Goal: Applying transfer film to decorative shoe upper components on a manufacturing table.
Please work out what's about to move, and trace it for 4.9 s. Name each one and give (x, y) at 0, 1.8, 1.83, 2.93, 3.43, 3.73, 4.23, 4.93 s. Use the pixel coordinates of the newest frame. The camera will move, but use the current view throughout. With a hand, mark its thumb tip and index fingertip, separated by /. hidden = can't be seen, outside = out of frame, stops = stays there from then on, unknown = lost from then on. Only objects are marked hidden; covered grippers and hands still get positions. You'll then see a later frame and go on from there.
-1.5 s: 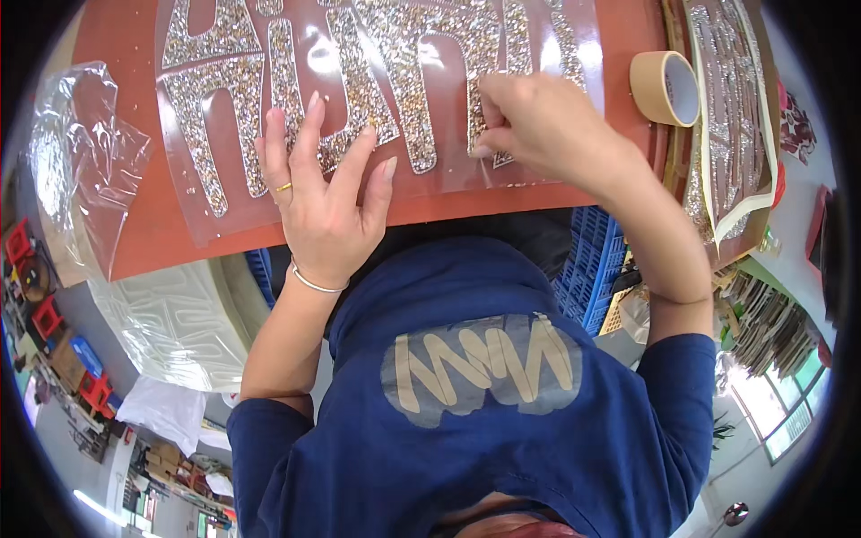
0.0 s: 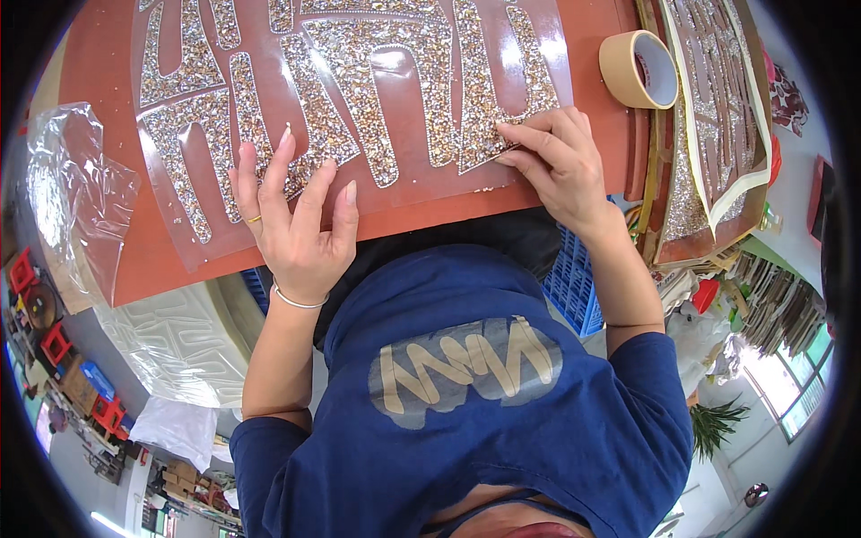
right hand: (511, 152)/(505, 131) (675, 191)/(677, 187) (679, 188)/(681, 184) (517, 189)/(506, 151) (669, 158)/(670, 149) (677, 182)/(675, 174) (580, 166)/(581, 158) (490, 173)/(470, 154)

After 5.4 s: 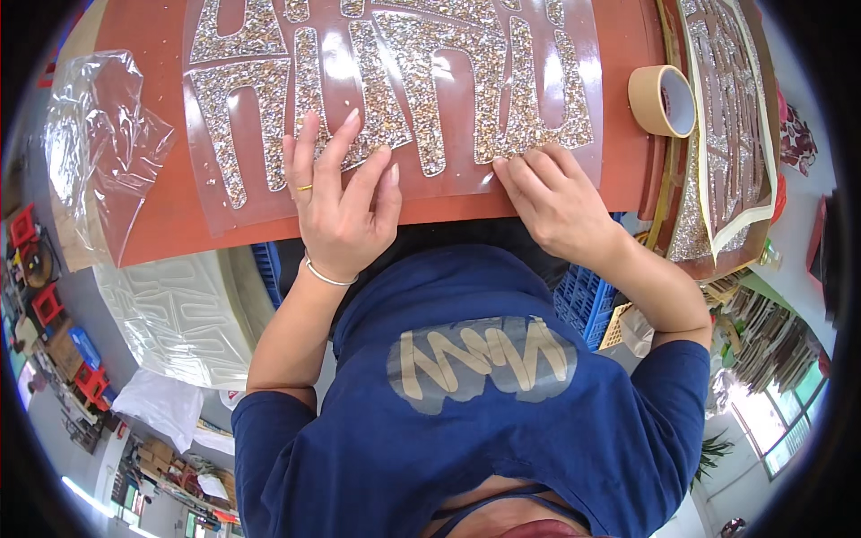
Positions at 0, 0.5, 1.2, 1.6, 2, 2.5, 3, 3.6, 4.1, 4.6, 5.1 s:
left hand: (390, 172)/(386, 154) (433, 211)/(428, 169) (438, 232)/(408, 157) (393, 229)/(372, 230) (394, 255)/(375, 247) (324, 250)/(311, 256) (315, 219)/(304, 218) (311, 205)/(295, 195) (306, 206)/(296, 196) (304, 210)/(296, 201) (319, 220)/(301, 203)
right hand: (523, 201)/(511, 168) (702, 195)/(702, 188) (697, 204)/(699, 201) (516, 172)/(517, 162) (344, 194)/(323, 183) (344, 202)/(309, 181) (359, 172)/(325, 158) (687, 209)/(688, 203) (458, 171)/(451, 158) (338, 197)/(316, 181) (356, 175)/(322, 165)

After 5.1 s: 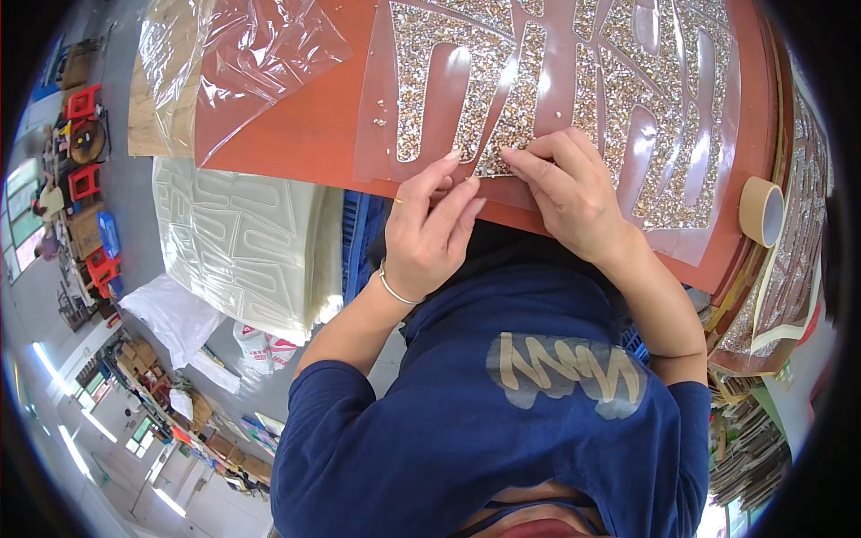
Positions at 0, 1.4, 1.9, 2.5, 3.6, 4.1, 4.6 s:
left hand: (476, 203)/(469, 180) (487, 208)/(481, 170) (489, 207)/(478, 167) (468, 195)/(464, 173) (456, 194)/(453, 167) (477, 202)/(476, 169) (482, 197)/(481, 163)
right hand: (532, 176)/(514, 154) (513, 187)/(512, 162) (516, 184)/(523, 175) (523, 182)/(525, 166) (525, 192)/(525, 179) (539, 203)/(522, 164) (542, 196)/(525, 174)

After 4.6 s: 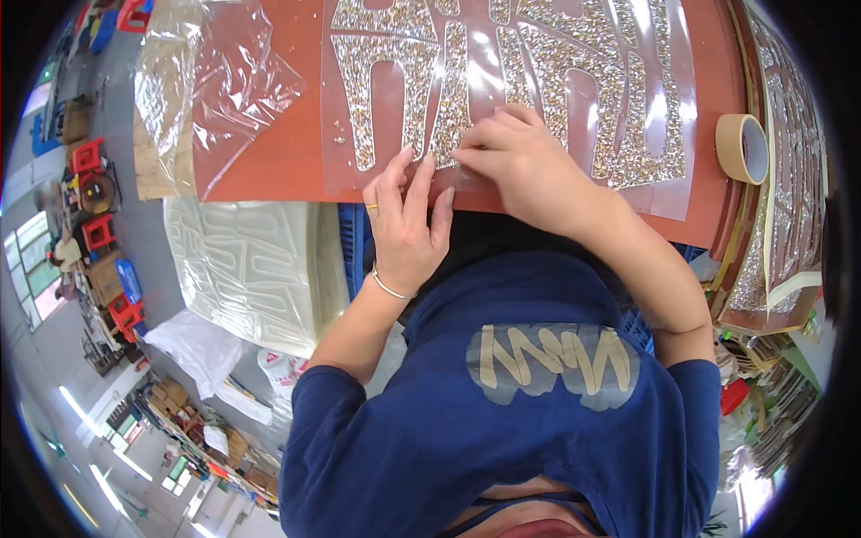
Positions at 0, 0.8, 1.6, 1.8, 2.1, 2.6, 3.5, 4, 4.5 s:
large clear transfer film: (215, 91) (215, 91) (215, 91) (215, 91) (215, 91) (215, 91) (203, 90) (121, 65) hidden
left hand: (441, 190)/(431, 159) (442, 201)/(430, 171) (440, 199)/(420, 156) (439, 202)/(404, 151) (448, 206)/(415, 146) (397, 172)/(391, 149) (196, 191)/(196, 192) (87, 223)/(84, 219) unknown
right hand: (493, 178)/(471, 160) (747, 251)/(750, 248) (755, 248)/(758, 252) (752, 248)/(754, 249) (750, 248)/(752, 249) (749, 246)/(750, 253) (760, 243)/(767, 235) (655, 174)/(684, 133) outside

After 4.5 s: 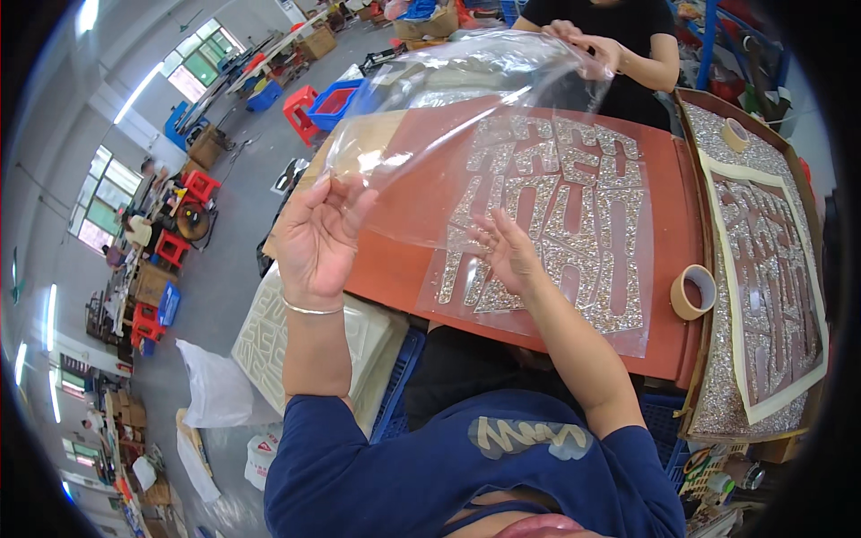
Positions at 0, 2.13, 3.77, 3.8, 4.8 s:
large clear transfer film: (464, 128) (573, 228) (569, 232) (569, 232) (564, 252)
left hand: (312, 187)/(330, 171) (462, 243)/(459, 254) (441, 244)/(442, 251) (441, 245)/(443, 252) (422, 295)/(420, 298)
right hand: (496, 215)/(491, 210) (663, 333)/(659, 325) (656, 328)/(666, 312) (656, 329)/(665, 315) (641, 354)/(647, 349)

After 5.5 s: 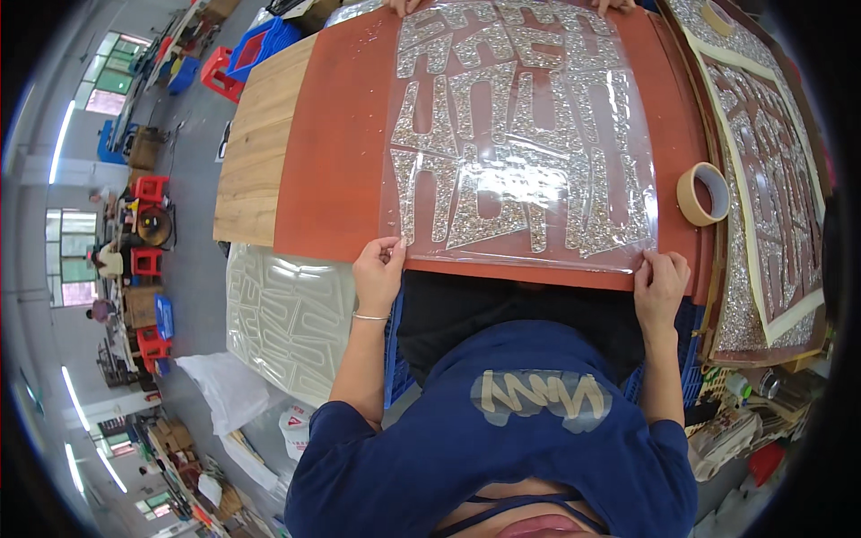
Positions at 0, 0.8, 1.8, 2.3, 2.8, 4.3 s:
large clear transfer film: (518, 141) (527, 165) (514, 153) stops
left hand: (402, 243)/(396, 242) (391, 278)/(402, 243) (462, 288)/(467, 268) (437, 265)/(439, 245) (444, 285)/(446, 268) (469, 365)/(471, 361)
right hand: (649, 263)/(650, 253) (529, 285)/(566, 228) (618, 289)/(616, 262) (593, 290)/(585, 263) (548, 300)/(533, 283) (550, 297)/(547, 292)

